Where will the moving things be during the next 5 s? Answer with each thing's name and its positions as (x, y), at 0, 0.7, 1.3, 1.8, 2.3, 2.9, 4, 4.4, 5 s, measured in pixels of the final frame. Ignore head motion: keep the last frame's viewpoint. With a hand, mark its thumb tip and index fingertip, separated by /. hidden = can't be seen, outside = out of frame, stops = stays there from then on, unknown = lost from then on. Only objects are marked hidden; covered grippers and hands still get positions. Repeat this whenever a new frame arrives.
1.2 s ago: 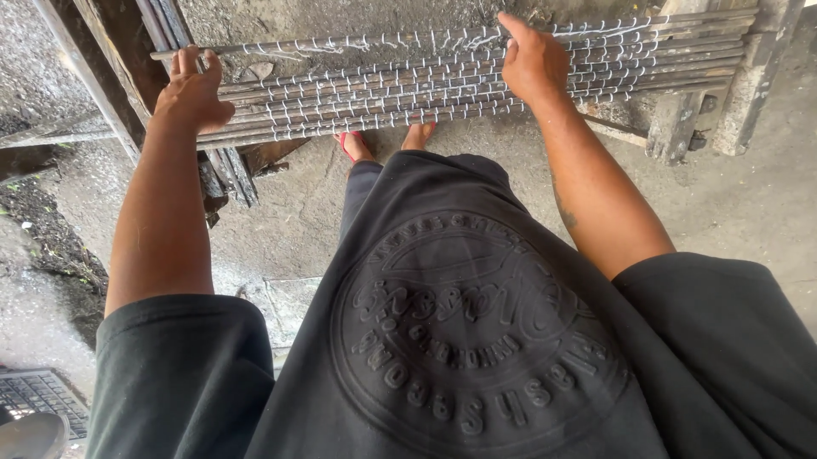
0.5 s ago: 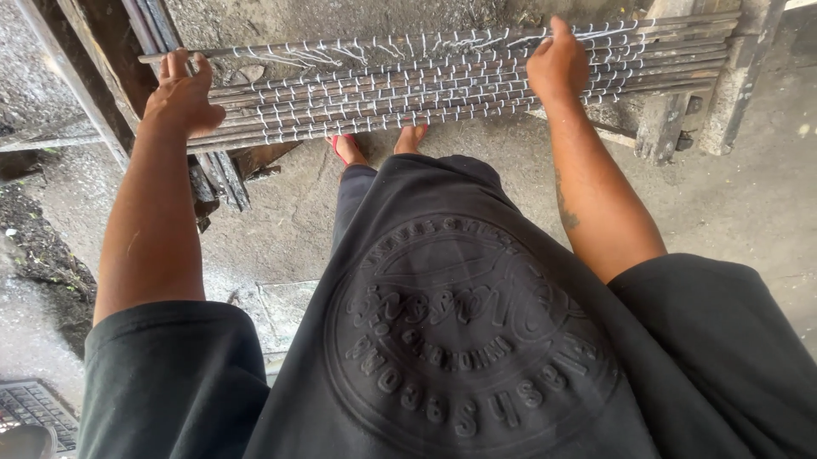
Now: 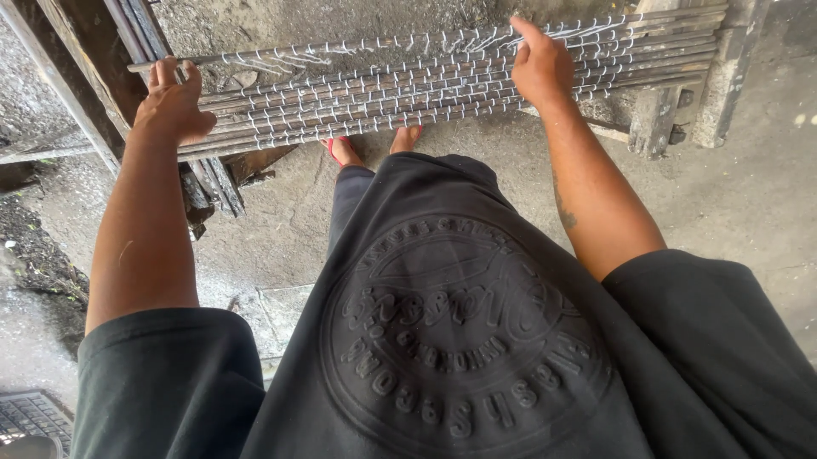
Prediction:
metal rod with white wire hooks: (428, 38) (418, 40) stops
right hand: (524, 48)/(517, 18) (566, 49)/(565, 16) (551, 42)/(546, 9) (573, 50)/(572, 14) (579, 47)/(574, 15) (587, 43)/(584, 7) (593, 45)/(589, 13) (611, 43)/(605, 12) (647, 43)/outside

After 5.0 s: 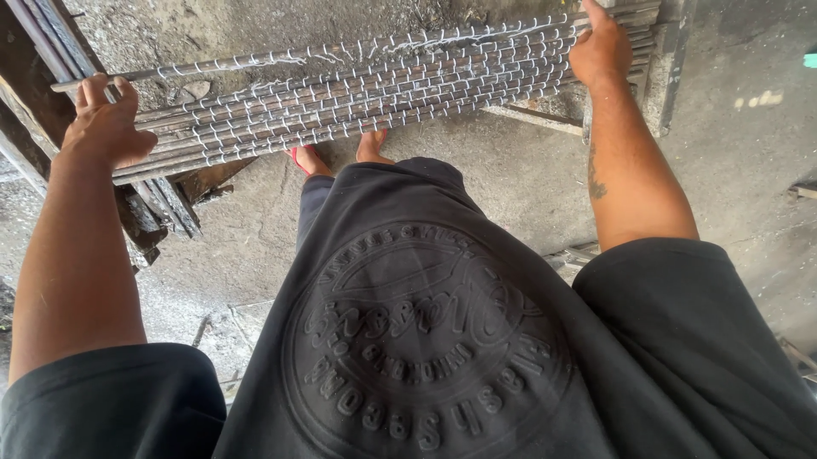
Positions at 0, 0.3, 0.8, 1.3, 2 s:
left hand: (136, 145)/(126, 81) (139, 130)/(122, 72) (107, 97)/(90, 62) outside outside
right hand: (591, 40)/outside (574, 55)/(570, 3) (572, 110)/(593, 83) (458, 233)/(462, 232) (446, 238)/(449, 230)

